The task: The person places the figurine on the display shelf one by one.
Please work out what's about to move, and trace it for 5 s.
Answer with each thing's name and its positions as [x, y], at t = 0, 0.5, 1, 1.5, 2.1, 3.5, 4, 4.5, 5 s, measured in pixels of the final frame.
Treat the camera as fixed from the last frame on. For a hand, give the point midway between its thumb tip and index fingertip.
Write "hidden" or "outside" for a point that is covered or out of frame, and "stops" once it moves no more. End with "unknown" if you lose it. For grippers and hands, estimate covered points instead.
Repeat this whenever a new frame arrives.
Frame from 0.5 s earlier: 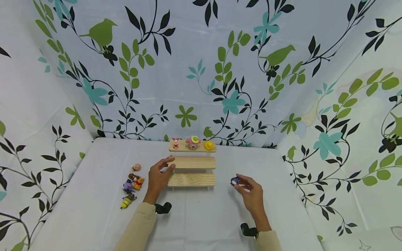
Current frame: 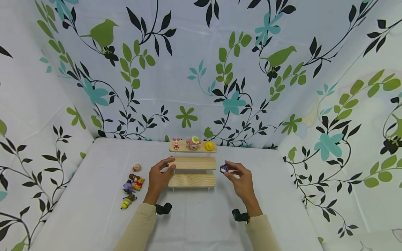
blue and white figurine: [224, 169] [213, 162] [210, 163] stops
left hand: [172, 161] [172, 161] [172, 162] [172, 161] [172, 161] [149, 158] [135, 160] [136, 165] [137, 166]
right hand: [221, 167] [210, 160] [208, 160] [205, 160] [208, 161] stops

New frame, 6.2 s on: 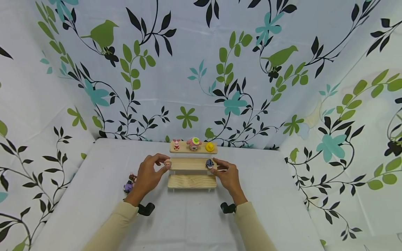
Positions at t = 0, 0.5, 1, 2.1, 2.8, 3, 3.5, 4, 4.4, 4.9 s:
small round beige figurine: [168, 164] [186, 165] [195, 164] stops
brown reindeer figurine: [133, 177] [133, 177] [133, 177] [133, 177] [133, 177] [133, 177] [133, 177] [139, 176] [143, 176] [143, 171]
left hand: [167, 162] [185, 164] [194, 163] [183, 164] [148, 166] [138, 169] [127, 173] [132, 173] [137, 172] [141, 171]

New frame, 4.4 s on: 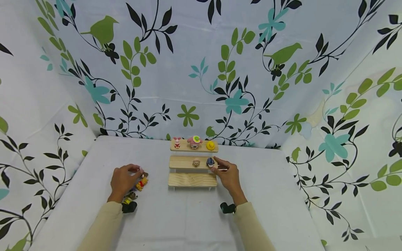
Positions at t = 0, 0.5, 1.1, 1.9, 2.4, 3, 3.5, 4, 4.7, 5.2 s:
brown reindeer figurine: [143, 174] [144, 169] [150, 169] [163, 161] [178, 159] stops
left hand: [138, 170] [142, 169] [147, 171] [161, 162] [175, 160] [176, 161] [175, 160] [152, 165] [140, 179] [140, 183]

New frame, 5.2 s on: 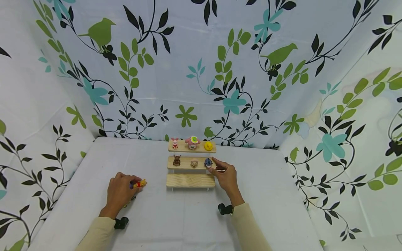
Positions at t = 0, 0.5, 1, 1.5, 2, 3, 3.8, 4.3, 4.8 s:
Winnie the Pooh figurine: [141, 183] [142, 182] [155, 181] [171, 179] [188, 179] [204, 178] [207, 178] stops
left hand: [138, 184] [141, 183] [154, 181] [171, 179] [187, 178] [202, 177] [205, 177] [200, 178] [173, 177]

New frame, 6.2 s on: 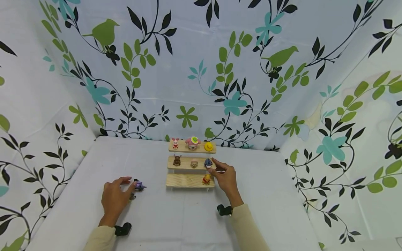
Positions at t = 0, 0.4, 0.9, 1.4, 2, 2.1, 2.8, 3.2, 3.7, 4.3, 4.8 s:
purple figurine: [139, 185] [142, 184] [142, 184] [143, 182] [155, 176] [157, 176] [179, 178] [189, 177] [192, 179] stops
left hand: [130, 181] [136, 179] [140, 183] [143, 181] [153, 178] [155, 177] [175, 178] [186, 178] [188, 180] [184, 180] [160, 181]

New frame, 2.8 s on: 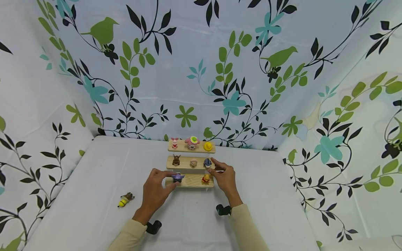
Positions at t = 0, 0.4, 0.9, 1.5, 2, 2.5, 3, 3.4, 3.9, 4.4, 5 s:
purple figurine: [178, 178] [188, 177] [191, 179] stops
yellow and brown figurine: [126, 199] [126, 199] [126, 199] [126, 199] [126, 199] [126, 199] [126, 199] [128, 199] [131, 191] [139, 215] [141, 220]
left hand: [174, 178] [185, 178] [187, 180] [183, 180] [159, 181] [136, 185] [124, 193] [124, 197] [129, 189] [135, 191] [140, 211]

